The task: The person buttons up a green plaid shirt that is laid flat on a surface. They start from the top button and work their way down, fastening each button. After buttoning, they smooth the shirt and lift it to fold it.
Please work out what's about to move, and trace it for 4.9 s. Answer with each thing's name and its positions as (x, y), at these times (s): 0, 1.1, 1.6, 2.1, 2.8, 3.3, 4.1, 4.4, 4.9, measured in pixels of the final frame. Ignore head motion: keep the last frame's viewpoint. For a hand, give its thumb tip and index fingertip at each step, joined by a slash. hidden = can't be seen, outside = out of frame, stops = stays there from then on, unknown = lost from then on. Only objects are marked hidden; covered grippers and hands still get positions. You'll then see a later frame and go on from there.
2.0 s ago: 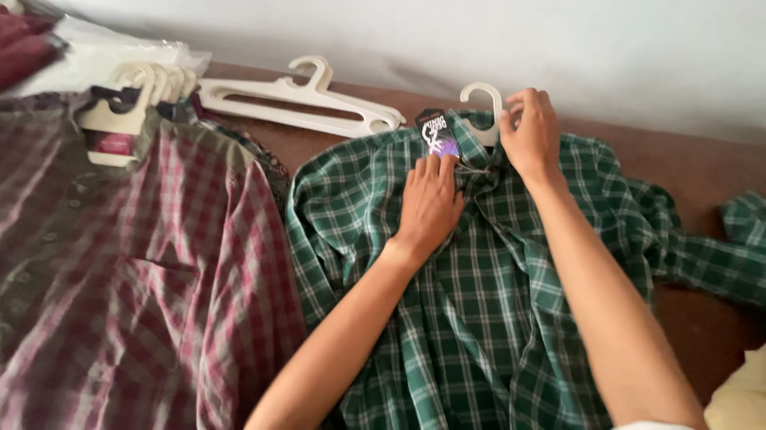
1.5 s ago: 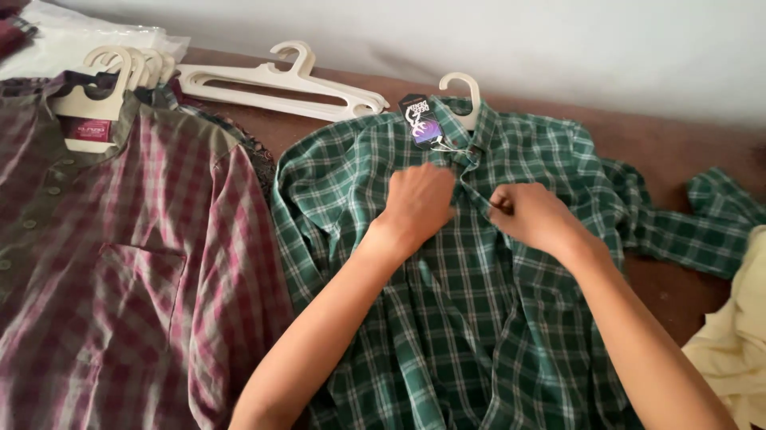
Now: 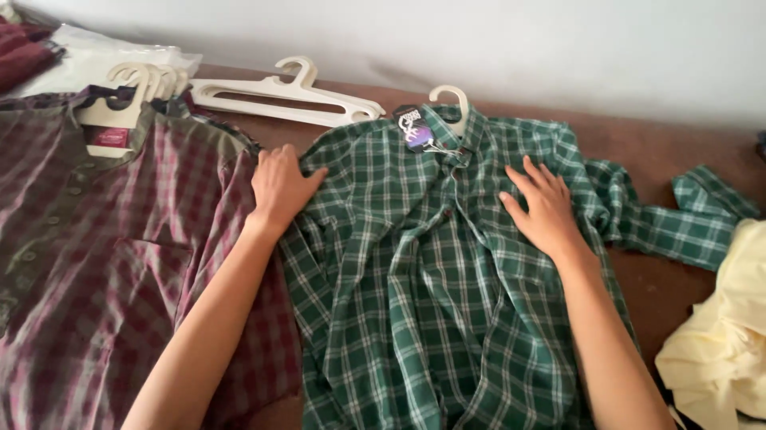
green plaid shirt: (452, 269) (453, 277) (448, 265) (443, 265) (444, 264) (439, 261) (440, 260) (432, 258) (440, 259)
left hand: (325, 173)/(293, 167) (440, 311)/(389, 309) (466, 428)/(448, 425) unknown
right hand: (503, 198)/(506, 170) (544, 186)/(554, 162) (477, 192)/(468, 165) (473, 178)/(470, 153) (470, 187)/(460, 164) (468, 189)/(466, 176) (450, 208)/(450, 189) (402, 271)/(410, 266) (352, 381)/(372, 375)

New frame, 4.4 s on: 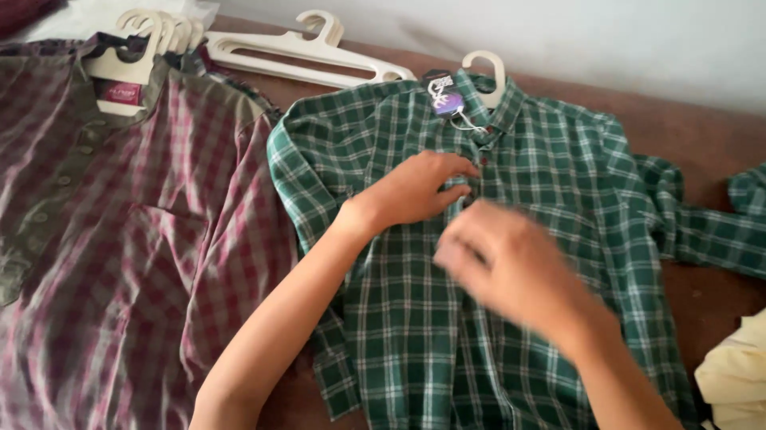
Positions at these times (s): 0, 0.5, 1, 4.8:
left hand: (470, 192)/(478, 181) (470, 244)/(486, 204) (390, 351)/(375, 343) outside
right hand: (438, 261)/(446, 255) (380, 372)/(402, 368) (420, 321)/(442, 328) (492, 205)/(498, 228)

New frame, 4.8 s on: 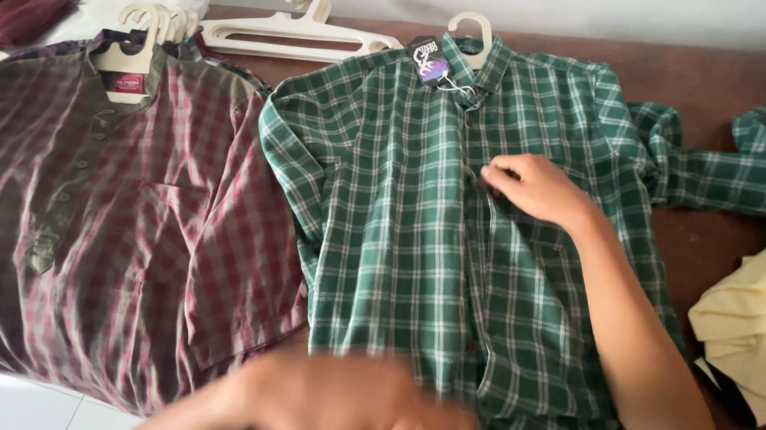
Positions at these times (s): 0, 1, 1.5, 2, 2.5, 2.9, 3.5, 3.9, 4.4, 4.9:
green plaid shirt: (469, 217) (479, 219) (477, 214) (481, 228) (490, 216) (490, 209) stops
left hand: outside (552, 427)/(555, 416) outside (480, 175)/(471, 164) (483, 171)/(478, 164) (484, 161)/(483, 157) (483, 164)/(487, 158) (480, 159)/(483, 153) stops
right hand: (485, 172)/(492, 196) (498, 180)/(499, 183) (493, 178)/(498, 177) (487, 189)/(502, 178) (502, 165)/(506, 176) (520, 158)/(515, 159) (496, 166)/(494, 162) (498, 167)/(491, 160) (487, 176)/(490, 163) (490, 174)/(491, 160)

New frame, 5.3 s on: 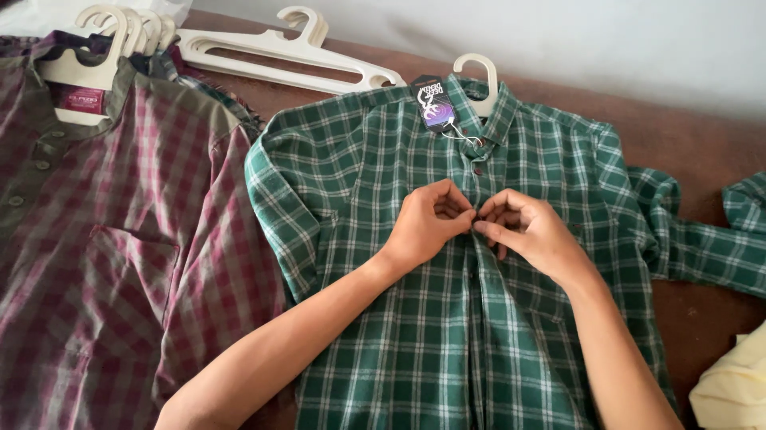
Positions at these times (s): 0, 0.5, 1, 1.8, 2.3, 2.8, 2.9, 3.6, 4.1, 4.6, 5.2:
left hand: (474, 213)/(470, 211) (473, 214)/(473, 201) (475, 223)/(477, 203) (477, 219)/(475, 207) (475, 220)/(476, 205) (475, 218)/(477, 204) (473, 216)/(476, 203) (482, 270)/(463, 251) (459, 285)/(450, 278) (484, 274)/(478, 263) (490, 273)/(485, 263)
right hand: (480, 230)/(480, 216) (481, 224)/(483, 222) (485, 223)/(483, 220) (488, 217)/(481, 214) (487, 220)/(481, 213) (485, 223)/(480, 213) (481, 232)/(481, 214) (508, 272)/(502, 275) (504, 283)/(527, 293) (510, 263)/(522, 275) (498, 258)/(494, 270)

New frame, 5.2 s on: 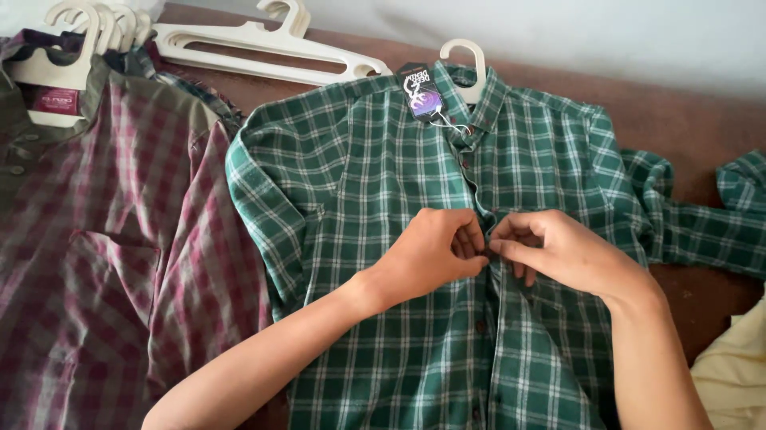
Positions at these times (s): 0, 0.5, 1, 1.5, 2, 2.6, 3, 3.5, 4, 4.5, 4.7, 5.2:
left hand: (485, 262)/(479, 253) (483, 264)/(475, 262) (488, 262)/(477, 263) (485, 268)/(482, 250) (483, 268)/(480, 249) (484, 269)/(481, 251) (478, 270)/(480, 246) (473, 267)/(478, 244) (471, 274)/(479, 250) (472, 271)/(478, 247) stops
right hand: (492, 247)/(489, 259) (491, 263)/(486, 264) (484, 269)/(488, 270) (490, 271)/(479, 259) (488, 271)/(492, 265) (489, 274)/(497, 270) (494, 272)/(482, 259) (486, 274)/(491, 264) (488, 276)/(487, 269) (489, 272)/(491, 267) stops

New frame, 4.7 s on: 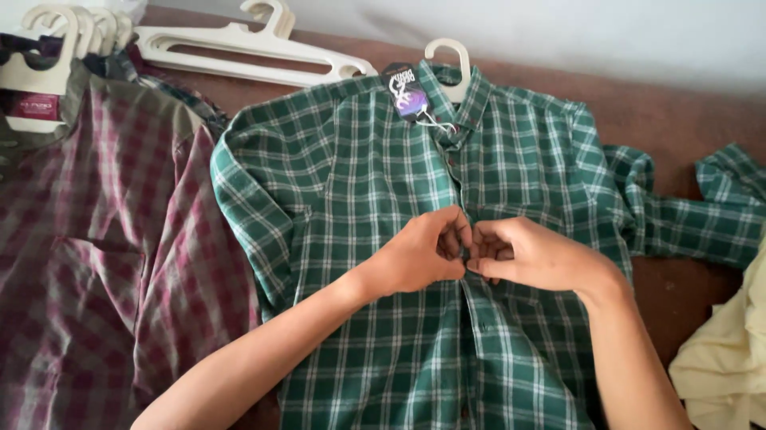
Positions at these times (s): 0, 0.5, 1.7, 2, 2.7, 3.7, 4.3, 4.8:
left hand: (461, 269)/(467, 247) (457, 268)/(463, 246) (467, 267)/(465, 260) (475, 309)/(459, 308) (462, 312)/(458, 306) (466, 319)/(449, 311) stops
right hand: (479, 270)/(479, 264) (475, 266)/(475, 264) (475, 267)/(462, 254) (469, 254)/(472, 247) (496, 281)/(506, 286) (477, 300)/(505, 287) stops

